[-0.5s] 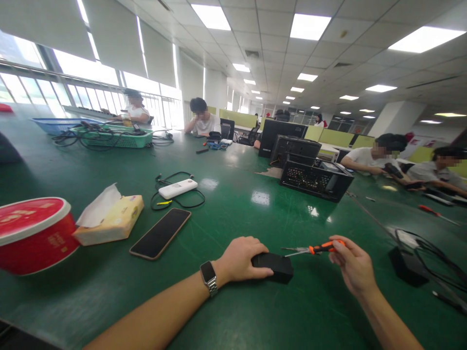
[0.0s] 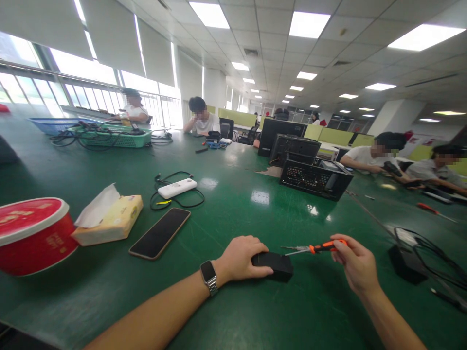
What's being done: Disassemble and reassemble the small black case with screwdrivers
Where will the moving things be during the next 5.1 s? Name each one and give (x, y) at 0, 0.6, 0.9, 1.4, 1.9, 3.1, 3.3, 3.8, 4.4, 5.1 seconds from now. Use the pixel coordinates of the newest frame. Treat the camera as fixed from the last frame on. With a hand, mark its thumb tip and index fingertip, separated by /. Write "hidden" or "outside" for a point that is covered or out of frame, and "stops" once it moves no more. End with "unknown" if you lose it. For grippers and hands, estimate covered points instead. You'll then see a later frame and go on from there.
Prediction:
orange and black screwdriver: (319, 248) (320, 249) (322, 249) (319, 249) (320, 252) (307, 241) (302, 236) (296, 237) (305, 244) (297, 237)
right hand: (335, 241)/(332, 239) (336, 242)/(335, 240) (339, 241)/(337, 239) (337, 243)/(334, 239) (336, 249)/(336, 244) (327, 239)/(324, 222) (309, 227)/(307, 218) (308, 229)/(304, 215) (305, 231)/(304, 221) (306, 230)/(303, 218)

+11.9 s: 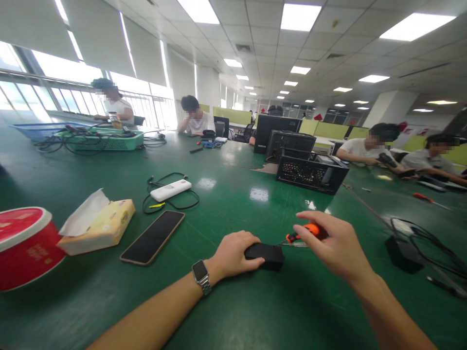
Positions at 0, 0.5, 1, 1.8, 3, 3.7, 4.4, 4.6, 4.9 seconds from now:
orange and black screwdriver: (294, 236) (288, 239) (285, 239) (289, 247) (287, 256) (291, 265) (290, 260) (294, 268) (294, 266)
small black case with green circuit board: (265, 259) (265, 258) (264, 258) (266, 270) (262, 275) (263, 275) stops
flat black case lid: (265, 251) (264, 251) (264, 251) (266, 262) (263, 267) (264, 267) stops
left hand: (262, 262)/(261, 247) (260, 262)/(261, 246) (260, 262)/(261, 247) (262, 274)/(260, 258) (259, 280)/(258, 263) (261, 280)/(260, 263) stops
right hand: (298, 227)/(299, 219) (296, 228)/(298, 227) (294, 231)/(294, 223) (296, 231)/(298, 223) (310, 244)/(300, 231) (296, 254)/(307, 245) (310, 253)/(305, 235) (303, 256)/(313, 254) (304, 258)/(311, 256)

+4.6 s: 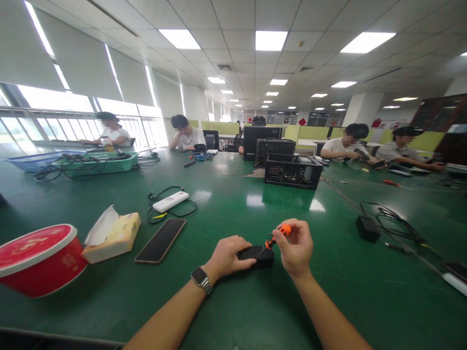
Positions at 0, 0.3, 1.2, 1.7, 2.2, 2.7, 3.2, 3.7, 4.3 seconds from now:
orange and black screwdriver: (272, 241) (272, 239) (278, 280) (314, 250) (308, 267) stops
slim clear-handled screwdriver: (284, 232) (284, 232) (284, 232) (284, 232) (284, 232) (282, 231) (298, 218) (290, 282) (285, 288)
small black case with green circuit board: (256, 259) (257, 257) (256, 288) (251, 285) (249, 269) (248, 267) (249, 266) (253, 267) (254, 273)
flat black case lid: (256, 253) (257, 251) (256, 277) (251, 276) (249, 262) (248, 260) (249, 260) (253, 257) (255, 262)
left hand: (255, 261)/(253, 249) (255, 262)/(253, 250) (252, 293)/(250, 274) (243, 287)/(246, 271) (249, 272)/(250, 257) (251, 270)/(247, 259) (252, 268)/(248, 258) (252, 265)/(249, 257) (255, 271)/(251, 259)
right hand: (276, 230)/(283, 228) (279, 232)/(283, 230) (287, 253)/(286, 246) (326, 252)/(322, 246) (315, 254)/(315, 253) (295, 237)/(291, 230) (308, 225)/(303, 226) (308, 289)/(299, 284) (300, 292)/(294, 286)

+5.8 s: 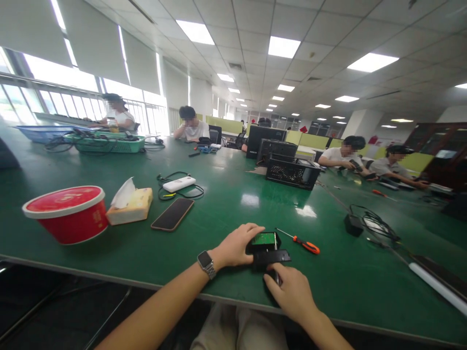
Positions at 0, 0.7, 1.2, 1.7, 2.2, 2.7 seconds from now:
slim clear-handled screwdriver: (277, 277) (274, 270) (296, 271) (299, 275) stops
flat black case lid: (271, 257) (262, 220) (256, 223) (261, 223) (260, 235) (263, 237)
left hand: (255, 258)/(266, 230) (255, 225)/(253, 230) (249, 219)/(250, 229) (254, 224)/(254, 233) (241, 213)/(244, 225) (240, 215)/(241, 227)
right hand: (271, 276)/(268, 274) (283, 303)/(269, 281) (298, 278)/(296, 261) (267, 232)/(267, 219) (273, 244)/(262, 235) (272, 247)/(263, 238)

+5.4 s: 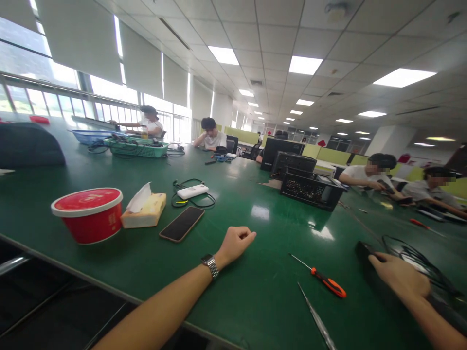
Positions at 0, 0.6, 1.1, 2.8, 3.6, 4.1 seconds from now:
orange and black screwdriver: (319, 276) (319, 276) (319, 276) (307, 229) (314, 249) (295, 198)
slim clear-handled screwdriver: (317, 318) (317, 318) (319, 321) (303, 254) stops
small black case: hidden (267, 264) (272, 268) (271, 246) stops
left hand: (256, 234)/(249, 245) (270, 273)/(269, 253) (274, 274)/(269, 257) (270, 259)/(266, 247) stops

